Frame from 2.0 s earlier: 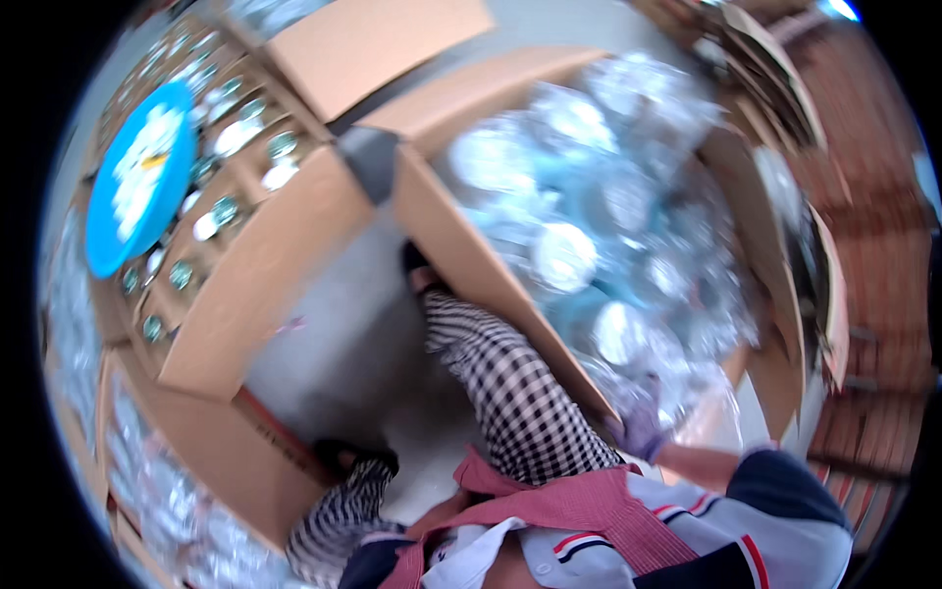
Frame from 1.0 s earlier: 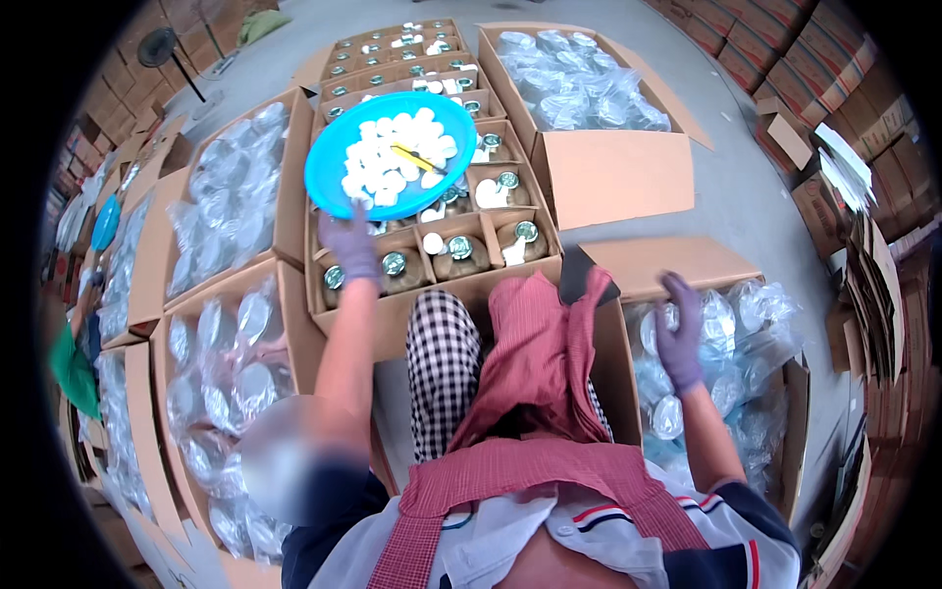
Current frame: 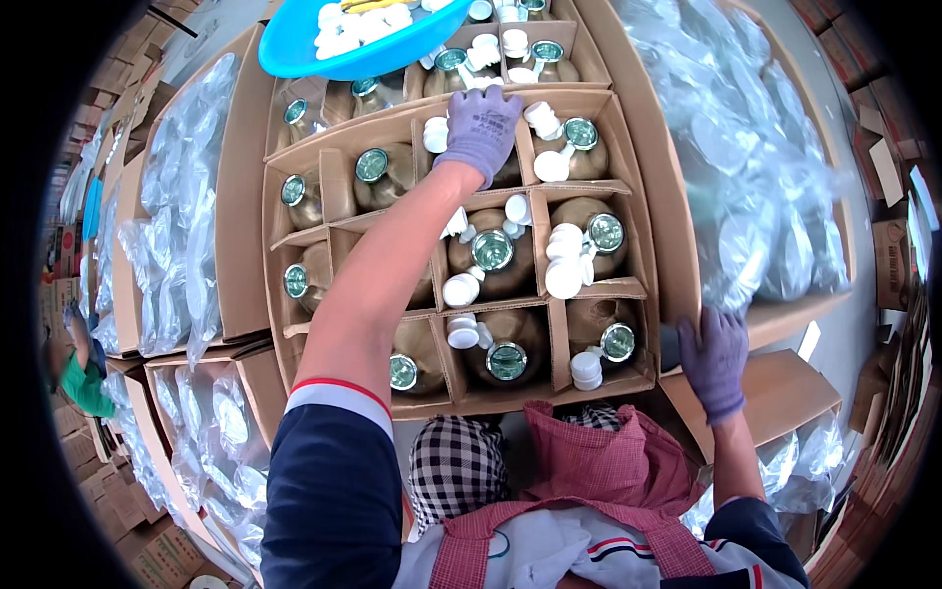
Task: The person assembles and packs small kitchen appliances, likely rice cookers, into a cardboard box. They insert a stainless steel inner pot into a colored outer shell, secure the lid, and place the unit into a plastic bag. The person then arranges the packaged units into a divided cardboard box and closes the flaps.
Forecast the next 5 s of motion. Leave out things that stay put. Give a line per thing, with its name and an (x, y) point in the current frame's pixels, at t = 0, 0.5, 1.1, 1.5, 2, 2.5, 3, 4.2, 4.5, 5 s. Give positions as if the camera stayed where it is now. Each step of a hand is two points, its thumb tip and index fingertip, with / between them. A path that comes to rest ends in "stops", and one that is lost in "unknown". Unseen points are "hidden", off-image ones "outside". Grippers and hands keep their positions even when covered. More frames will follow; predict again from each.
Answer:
cardboard box flap: (765, 324) (759, 347) stops
left hand: (501, 121)/(507, 108) (459, 119)/(462, 88) (373, 155)/(351, 130) (382, 147)/(381, 127) (462, 144)/(457, 114) (493, 151)/(496, 109) (452, 213)/(461, 182) (458, 267)/(452, 240) (482, 251)/(507, 213) (507, 246)/(515, 195)
right hand: (688, 314)/(703, 309) (538, 125)/(540, 95) (557, 110)/(559, 104) (559, 177)/(541, 148) (604, 216)/(617, 187) (594, 238)/(597, 202) (586, 233)/(593, 196) (586, 336)/(598, 309) (556, 232)/(557, 199) (477, 373)/(474, 354)

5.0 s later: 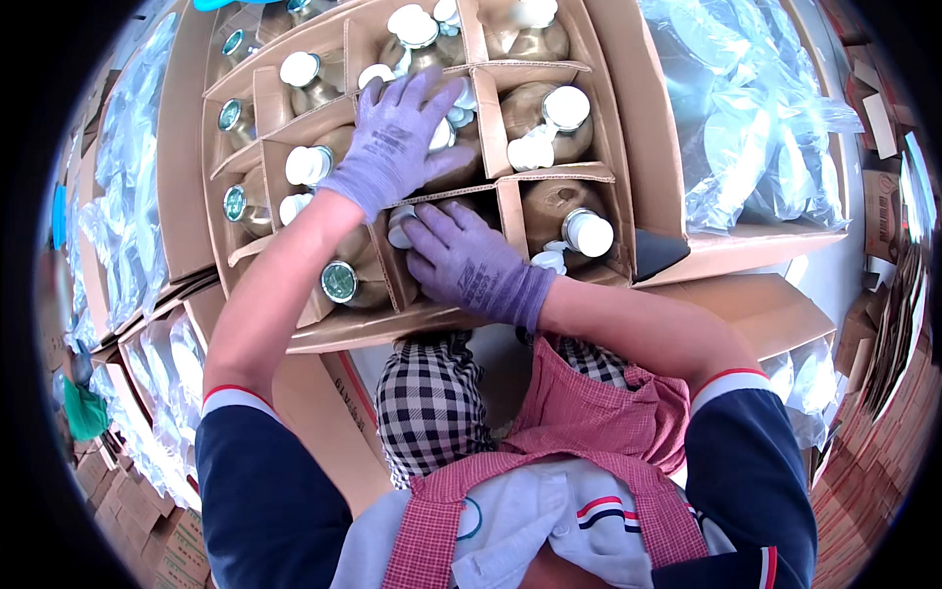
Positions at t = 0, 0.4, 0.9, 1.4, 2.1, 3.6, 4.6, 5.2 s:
small white cap: hidden hidden (310, 204) (310, 207) (269, 294) (257, 302) stops
small white cap: hidden hidden (516, 153) (526, 149) (337, 286) stops
left hand: (455, 132)/(459, 75) (484, 97)/(469, 72) (239, 198)/(217, 188) (295, 212)/(280, 187) (271, 293)/(264, 268) (263, 101)/(258, 88) (241, 71)/(261, 48) (257, 555)/(265, 524)
right hand: (429, 277)/(424, 256) (437, 289)/(431, 275) (476, 259)/(461, 236) (516, 167)/(517, 130) (353, 301)/(332, 269) (457, 19)/(454, 10) (565, 268)/(553, 250) (509, 256)/(540, 52)

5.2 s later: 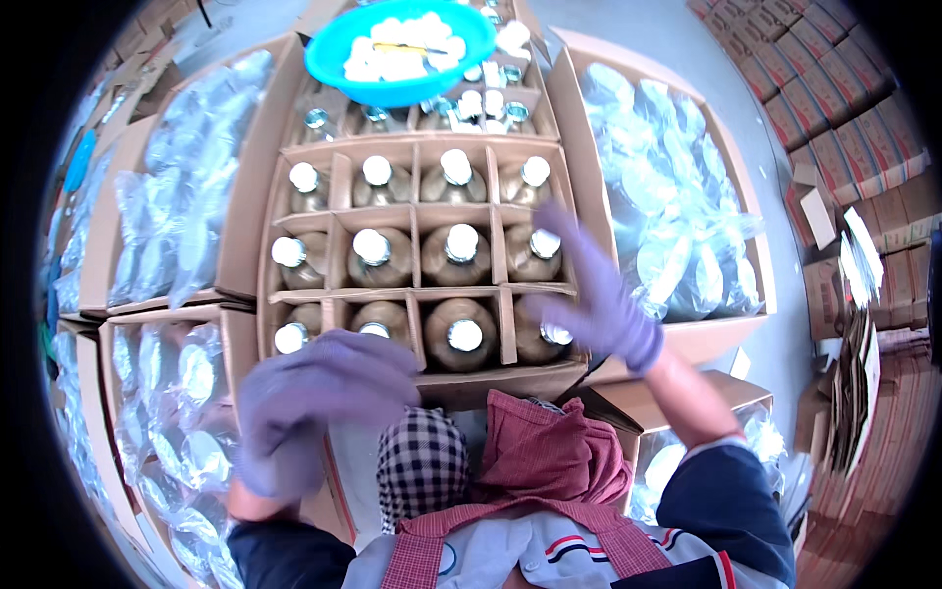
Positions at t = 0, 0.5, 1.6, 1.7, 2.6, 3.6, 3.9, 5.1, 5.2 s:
mint green thermos shell: hidden hidden hidden hidden (623, 352) (752, 398) (531, 519) (534, 547) (518, 531)
gray screw base of green thermos: hidden hidden hidden hidden hidden (662, 216) (601, 386) (557, 450) (527, 405)
clear plastic bag of green thermos: hidden hidden hidden hidden (628, 359) (755, 433) (532, 528) (486, 565) (482, 568)
cardboard box flap: (699, 343) (699, 343) (669, 349) (682, 351) (713, 415) stops
left hand: (354, 442)/(380, 407) (284, 440)/(246, 411) (238, 443)/(214, 411) (237, 433)/(214, 407) (390, 453)/(391, 432) (448, 294)/(462, 239) (505, 495)/(460, 422) (474, 438)/(496, 334) (489, 442)/(504, 289)
right hand: (525, 302)/(549, 206) (532, 520)/(525, 483) (633, 392)/(651, 358) (650, 358)/(675, 330) (646, 341)/(647, 331) (733, 447)/(734, 418) (624, 439)/(656, 385) (636, 335)/(579, 284) (676, 338)/(606, 289)

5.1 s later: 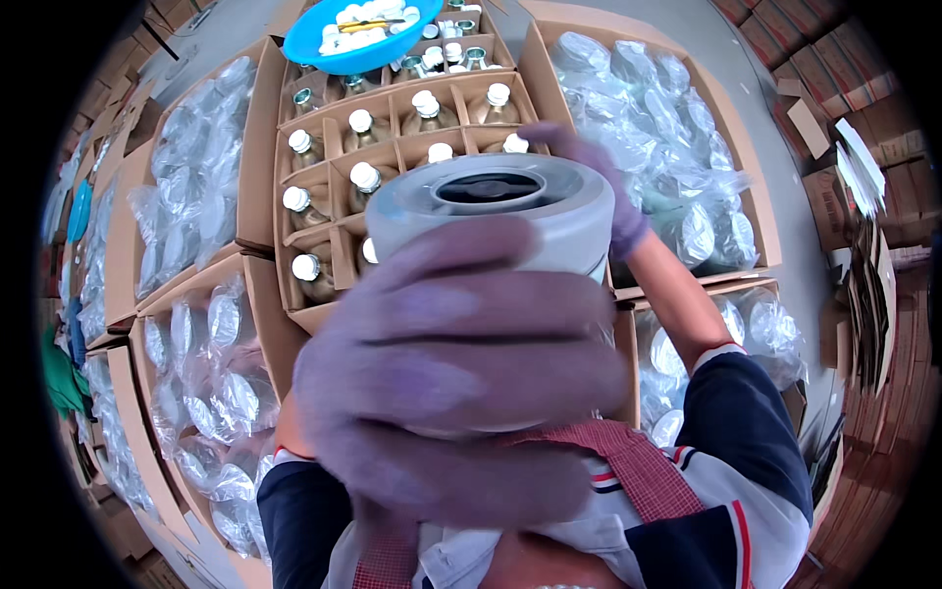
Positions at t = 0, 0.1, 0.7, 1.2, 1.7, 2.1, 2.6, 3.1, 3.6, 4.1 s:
mint green thermos shell: (508, 353) (497, 349) (489, 338) (489, 338) (465, 357) (479, 337) (492, 351) (495, 368) (473, 369) (460, 376)
gray screw base of green thermos: (490, 209) (488, 225) (531, 134) (530, 149) (528, 178) (492, 150) (483, 233) (494, 256) (460, 267) (422, 295)
silver glass liner: hidden hidden (387, 257) (360, 139) (460, 270) (460, 261) hidden hidden hidden hidden
left hand: (424, 198)/(425, 117) (420, 163)/(423, 88) (398, 263)/(382, 232) (454, 262)/(514, 62) (413, 313)/(466, 194) (403, 150)/(410, 86) (428, 288)/(469, 174) (443, 289)/(465, 210) (398, 285)/(424, 242) (293, 168)/(387, 197)
right hand: (555, 147)/(517, 136) (585, 141)/(534, 131) (579, 123)/(545, 136) (450, 110)/(412, 78) (574, 167)/(504, 139) (491, 155)/(489, 127) (589, 126)/(498, 152) (582, 196)/(516, 202) (556, 185)/(514, 223) (550, 297)/(472, 264)

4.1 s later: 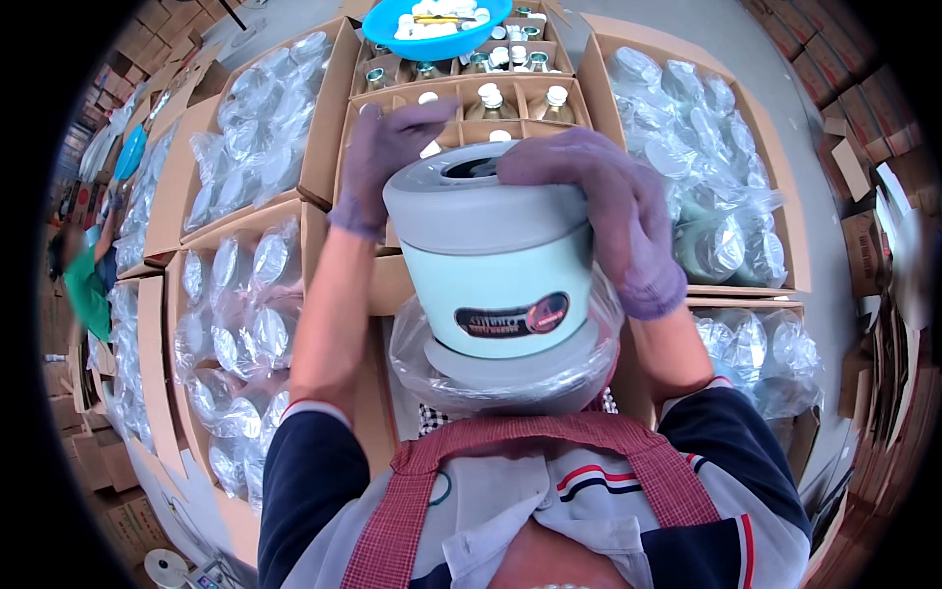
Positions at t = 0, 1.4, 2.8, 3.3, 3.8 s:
mint green thermos shell: (500, 299) (532, 270) (661, 444) (771, 572) (768, 552)
gray screw base of green thermos: (486, 194) (543, 163) (673, 210) hidden hidden
clear plastic bag of green thermos: (505, 375) (505, 375) (693, 491) (763, 585) (761, 565)
light blue thermos shell: hidden hidden hidden (650, 418) (668, 428)
clear plastic bag of blue thermos: hidden hidden hidden (654, 421) (672, 430)
left hand: (382, 107)/(458, 143) (493, 160)/(503, 111) (556, 147)/(570, 149) (678, 405)/(676, 394) (673, 432)/(696, 429)
right hand: (588, 200)/(527, 183) (639, 69)/(548, 89) (692, 475)/(719, 447) outside outside

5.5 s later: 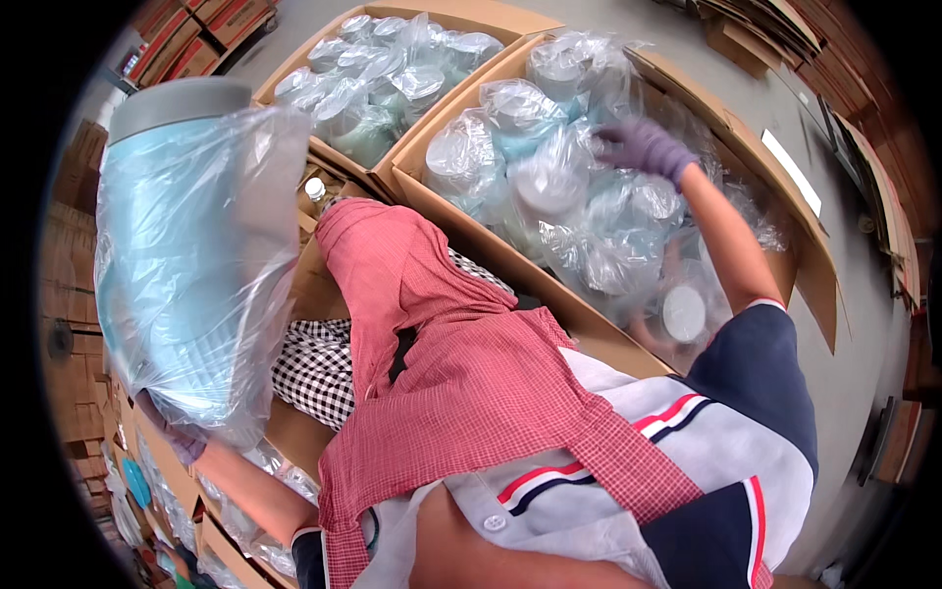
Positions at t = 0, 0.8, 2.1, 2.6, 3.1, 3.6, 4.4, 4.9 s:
light blue thermos shell: (184, 265) (345, 214) (285, 240) (284, 241) (284, 241) (267, 271) (259, 264) (256, 271)
gray screw base of blue thermos: (180, 106) (244, 146) (195, 206) (276, 159) (254, 166) (225, 177) (197, 210) (197, 219)
clear plastic bag of blue thermos: (203, 280) (345, 285) (278, 294) stops
silver glass liner: hidden (255, 261) hidden hidden (169, 187) (215, 239) hidden hidden
left hand: (136, 387)/(136, 354) (323, 341)/(296, 305) (172, 216)/(162, 194) (294, 250)/(291, 245) (177, 212)/(155, 172) (197, 261)/(202, 214) (171, 265)/(173, 210) (159, 235)/(168, 207)
right hand: (593, 166)/(588, 140) (211, 153)/(214, 139) (204, 158)/(210, 162) (283, 156)/(276, 147) (200, 137)/(183, 171) (219, 163)/(214, 191) (211, 124)/(207, 171) (218, 166)/(213, 175)

